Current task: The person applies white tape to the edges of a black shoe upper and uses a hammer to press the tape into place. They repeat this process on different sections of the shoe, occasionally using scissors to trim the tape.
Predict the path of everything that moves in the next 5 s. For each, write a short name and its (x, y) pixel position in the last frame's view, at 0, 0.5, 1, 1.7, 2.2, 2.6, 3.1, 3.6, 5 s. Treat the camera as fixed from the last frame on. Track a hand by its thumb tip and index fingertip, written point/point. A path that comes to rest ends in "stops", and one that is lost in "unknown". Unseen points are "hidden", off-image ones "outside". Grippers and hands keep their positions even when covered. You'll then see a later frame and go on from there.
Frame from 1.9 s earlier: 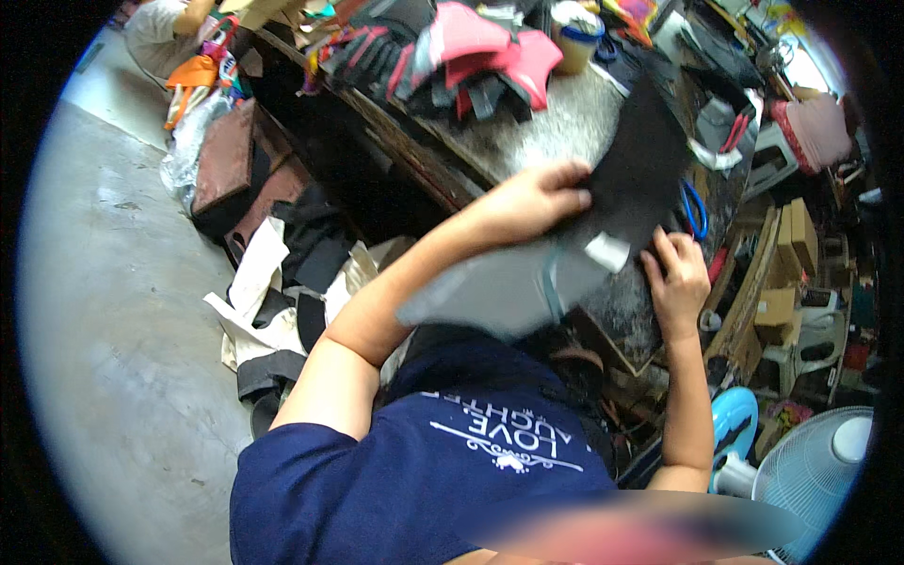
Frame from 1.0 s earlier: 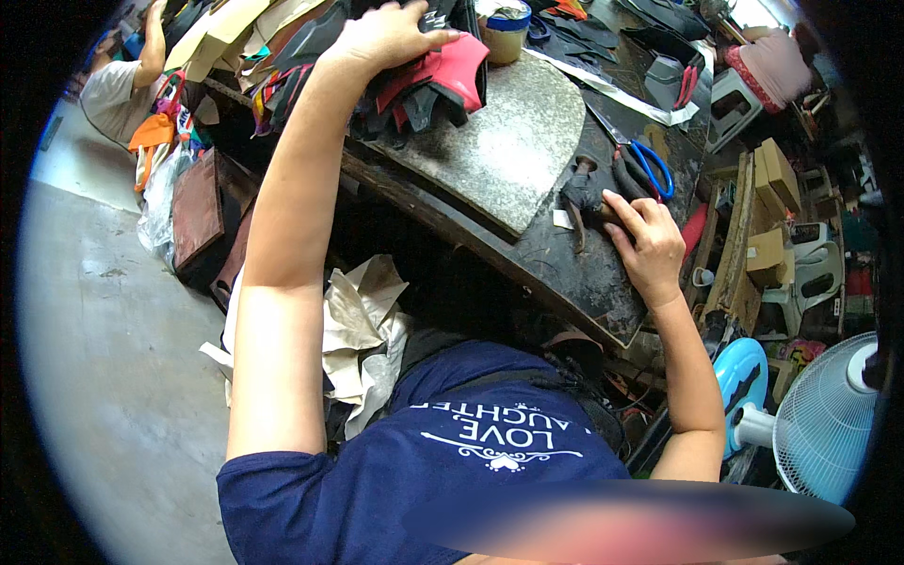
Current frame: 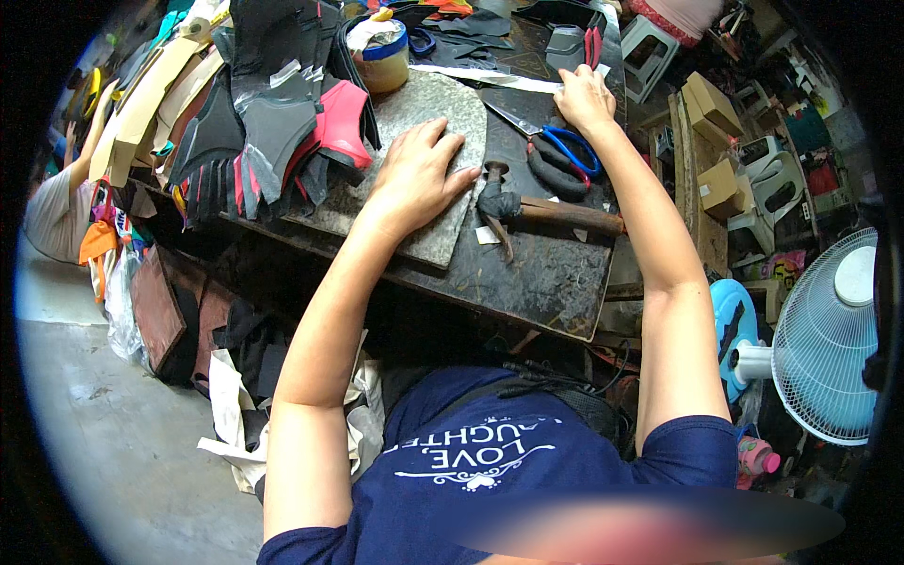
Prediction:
black shoe upper with red panel: (573, 45) (573, 45) (573, 45) (573, 45) (573, 45) (573, 45) (573, 45) (573, 45) (596, 40)
long white tape strip: (516, 82) (491, 88) (484, 79) (551, 77) (516, 110) (483, 120) (506, 110) (513, 101) (511, 103)
left hand: (474, 172)/(459, 135) (478, 176)/(459, 135) (468, 167)/(467, 125) (463, 154)/(466, 158) (461, 147)/(462, 131) (466, 158)/(469, 132) (455, 164)/(473, 159) (456, 168)/(474, 152) (457, 156)/(471, 148)
right hand: (556, 91)/(558, 75) (500, 97)/(508, 96) (479, 68)/(485, 71) (560, 70)/(570, 61) (549, 102)/(565, 73) (490, 133)/(477, 126) (508, 138)/(503, 130) (570, 50)/(618, 38) (618, 52)/(623, 55)

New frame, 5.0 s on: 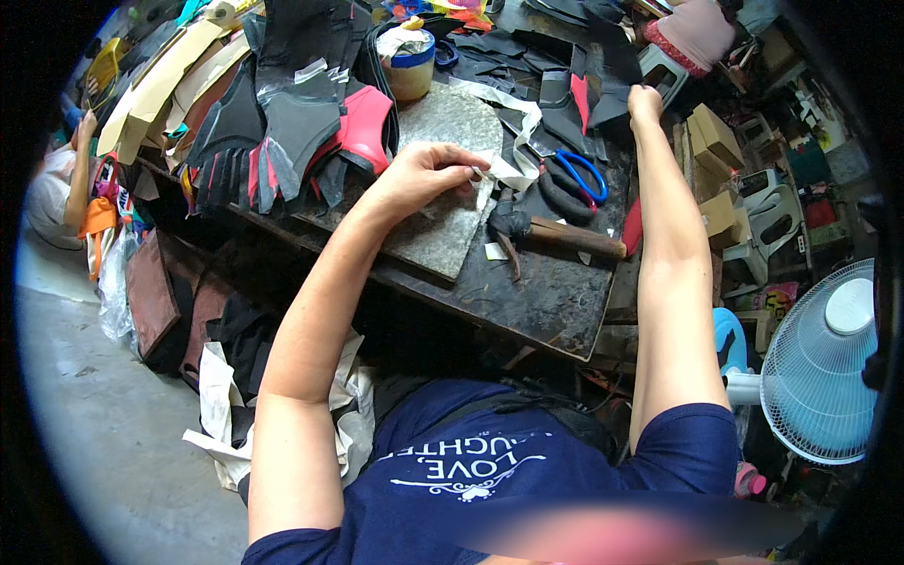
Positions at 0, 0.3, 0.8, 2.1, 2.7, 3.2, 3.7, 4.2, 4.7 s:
black shoe upper with red panel: (612, 68) (627, 46) (527, 235) (513, 235) (513, 235) (508, 247) (518, 256) (475, 216) (466, 239)
long white tape strip: (528, 124) (527, 131) (527, 132) (493, 160) (505, 147) (528, 139) (537, 145) (527, 174) (504, 213)
left hand: (472, 171)/(485, 165) (471, 168)/(483, 162) (461, 136)/(471, 128) (493, 182)/(498, 156) (478, 150)/(481, 161) (461, 184)/(461, 187) (504, 216)/(480, 184) (459, 166)/(473, 150) (456, 224)/(467, 195)
right hand: (631, 81)/(635, 85) (654, 71)/(662, 49) (594, 208)/(573, 182) (512, 155)/(508, 143) (510, 153)/(516, 148) (544, 135)/(546, 127) (566, 129)/(567, 125) (556, 169)/(556, 158) (501, 213)/(502, 205)

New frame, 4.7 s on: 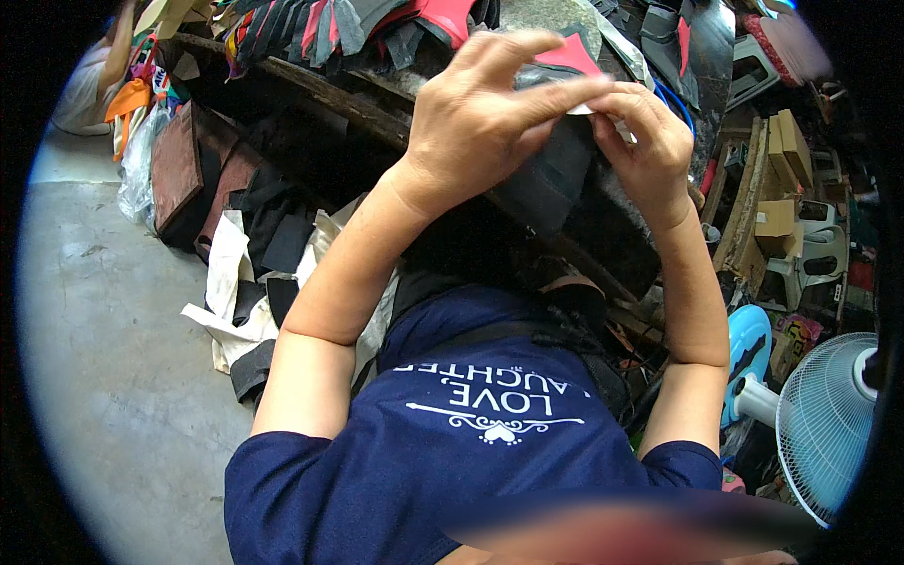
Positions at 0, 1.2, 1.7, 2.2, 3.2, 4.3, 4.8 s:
black shoe upper with red panel: (558, 120) (568, 74) (550, 78) (549, 85) (581, 86) (545, 88) (545, 85)
long white tape strip: (600, 110) (615, 109) (620, 114) (613, 113) (602, 106) (635, 88) (635, 88)
wooden-handled claw hammer: hidden hidden hidden hidden hidden (683, 45) (584, 79)
left hand: (544, 107)/(567, 76) (557, 34)/(571, 38) (586, 90)/(575, 60) (572, 114)/(556, 58) (570, 69)/(571, 15) (500, 50)/(500, 22) (497, 47)/(499, 12)
right hand: (594, 112)/(599, 102) (623, 106)/(615, 98) (601, 98)/(599, 97) (618, 106)/(615, 105) (616, 110)/(623, 116) (680, 95)/(679, 56) (596, 112)/(592, 72)

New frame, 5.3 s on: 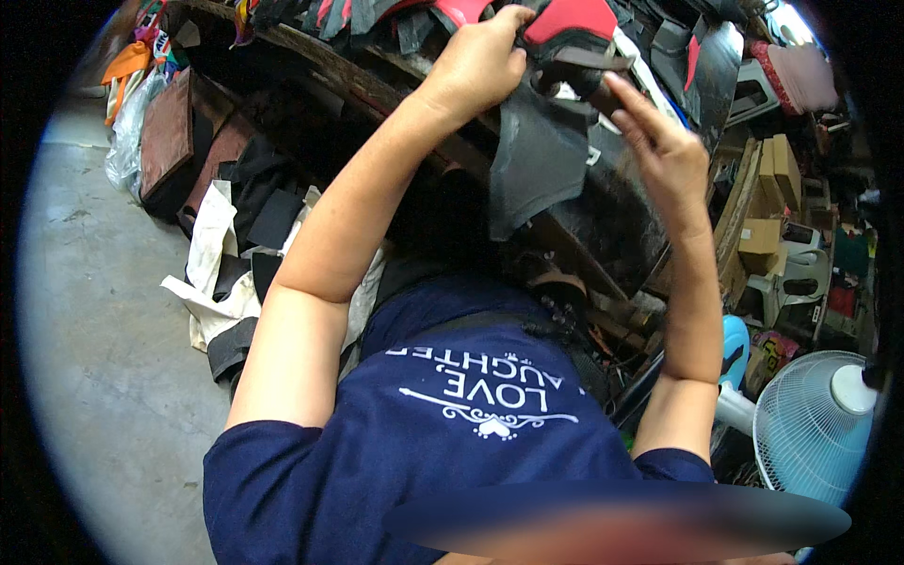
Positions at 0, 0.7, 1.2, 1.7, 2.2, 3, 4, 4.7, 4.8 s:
black shoe upper with red panel: (548, 88) (555, 93) (551, 88) (550, 90) (552, 97) (514, 70) (493, 29) (441, 12) (487, 34)
long white tape strip: (650, 88) (650, 88) (650, 88) (650, 88) (650, 88) (675, 128) (664, 53) (601, 61) (604, 66)
wooden-handled claw hammer: (593, 82) (617, 98) (639, 88) (659, 68) (607, 97) (626, 155) (623, 176) stops
scissors with blue and black handles: hidden hidden hidden hidden hidden (681, 124) (734, 155) (719, 202) (717, 194)
left hand: (513, 46)/(523, 12) (511, 37)/(525, 10) (510, 34)/(523, 7) (516, 43)/(524, 11) (521, 43)/(534, 5) (481, 33)/outside outside outside outside
right hand: (618, 112)/(617, 74) (624, 127)/(625, 89) (647, 118)/(649, 83) (654, 117)/(662, 78) (626, 127)/(631, 86) (628, 200)/(626, 162) (739, 172)/(709, 159) (719, 223)/(715, 212) (730, 227)/(708, 204)

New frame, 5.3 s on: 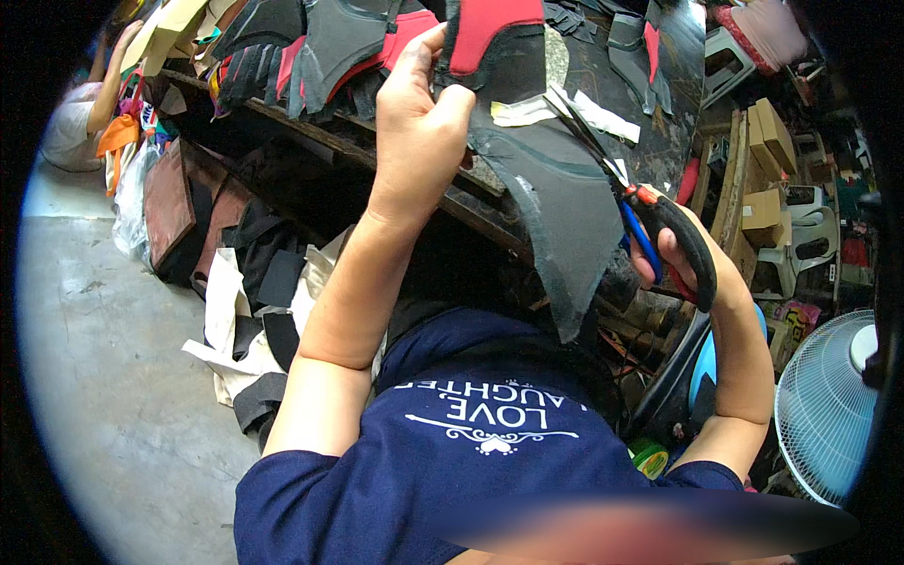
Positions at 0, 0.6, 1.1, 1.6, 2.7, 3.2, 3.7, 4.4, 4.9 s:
black shoe upper with red panel: (508, 110) (521, 116) (525, 117) (527, 115) (424, 113) (463, 25) (388, 1) outside outside
black shoe upper with red panel: (636, 49) (636, 49) (636, 49) (636, 49) (636, 49) (636, 49) (636, 49) (636, 47) (686, 11)
long white tape strip: (572, 107) (585, 106) (456, 100) stops
scissors with blue and black handles: (636, 201) (660, 234) (666, 246) (662, 263) (620, 100) stops
left hand: (458, 83)/(462, 27) (468, 102)/(456, 37) (474, 112)/(455, 49) (476, 115)/(451, 56) (478, 106)/(531, 98) outside (417, 3)/outside (557, 116)/(580, 72) (572, 152)/(560, 101)
right hand: (663, 237)/(620, 225) (649, 235)/(601, 222) (655, 221)/(591, 200) (645, 228)/(600, 200) (638, 107)/(642, 85) (640, 111)/(651, 85) (641, 109)/(651, 86) (633, 36)/(662, 31) (702, 42)/(704, 42)

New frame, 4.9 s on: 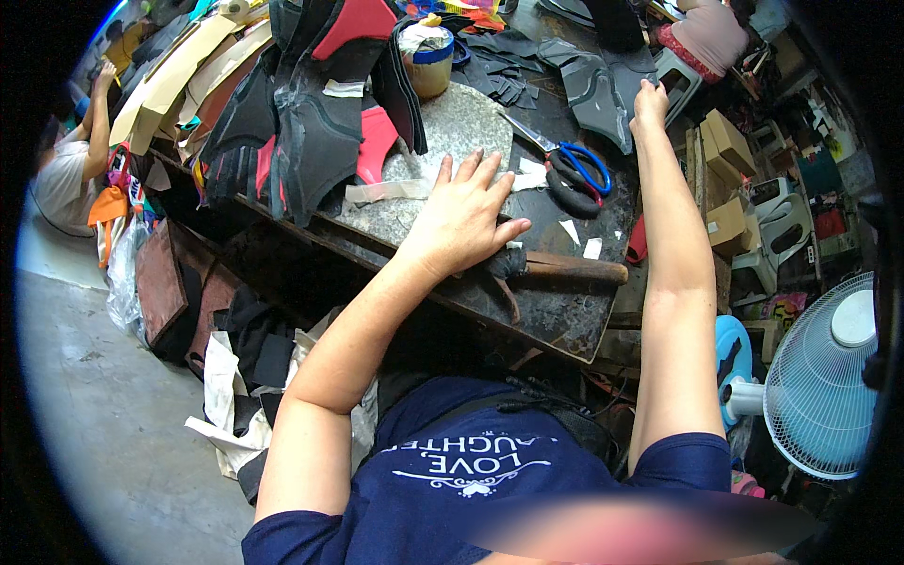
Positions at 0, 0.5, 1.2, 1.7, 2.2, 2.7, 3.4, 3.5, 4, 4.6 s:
black shoe upper with red panel: (621, 49) (618, 72) (689, 110) (603, 243) (467, 291) (303, 282) (367, 260) stops
long white tape strip: (410, 188) (410, 188) (410, 188) (410, 188) (410, 188) (403, 174) (410, 240) (406, 244) (412, 252) (421, 270)
left hand: (523, 222)/(508, 174) (522, 220)/(512, 172) (608, 191)/(598, 149) (602, 134)/(607, 180) (412, 297)/(454, 267) (280, 341)/(277, 278) (368, 281)/(359, 252) (365, 280)/(357, 251) (364, 281)/(356, 252) (371, 279)/(362, 250)
right hand: (640, 77)/(643, 75) (627, 103)/(644, 90) (691, 147)/(664, 131) (673, 226)/(664, 194) (516, 229)/(495, 192) (402, 184)/(409, 166) (431, 247)/(428, 241) (427, 258)/(416, 256) (418, 261)/(410, 249) (413, 276)/(410, 270)

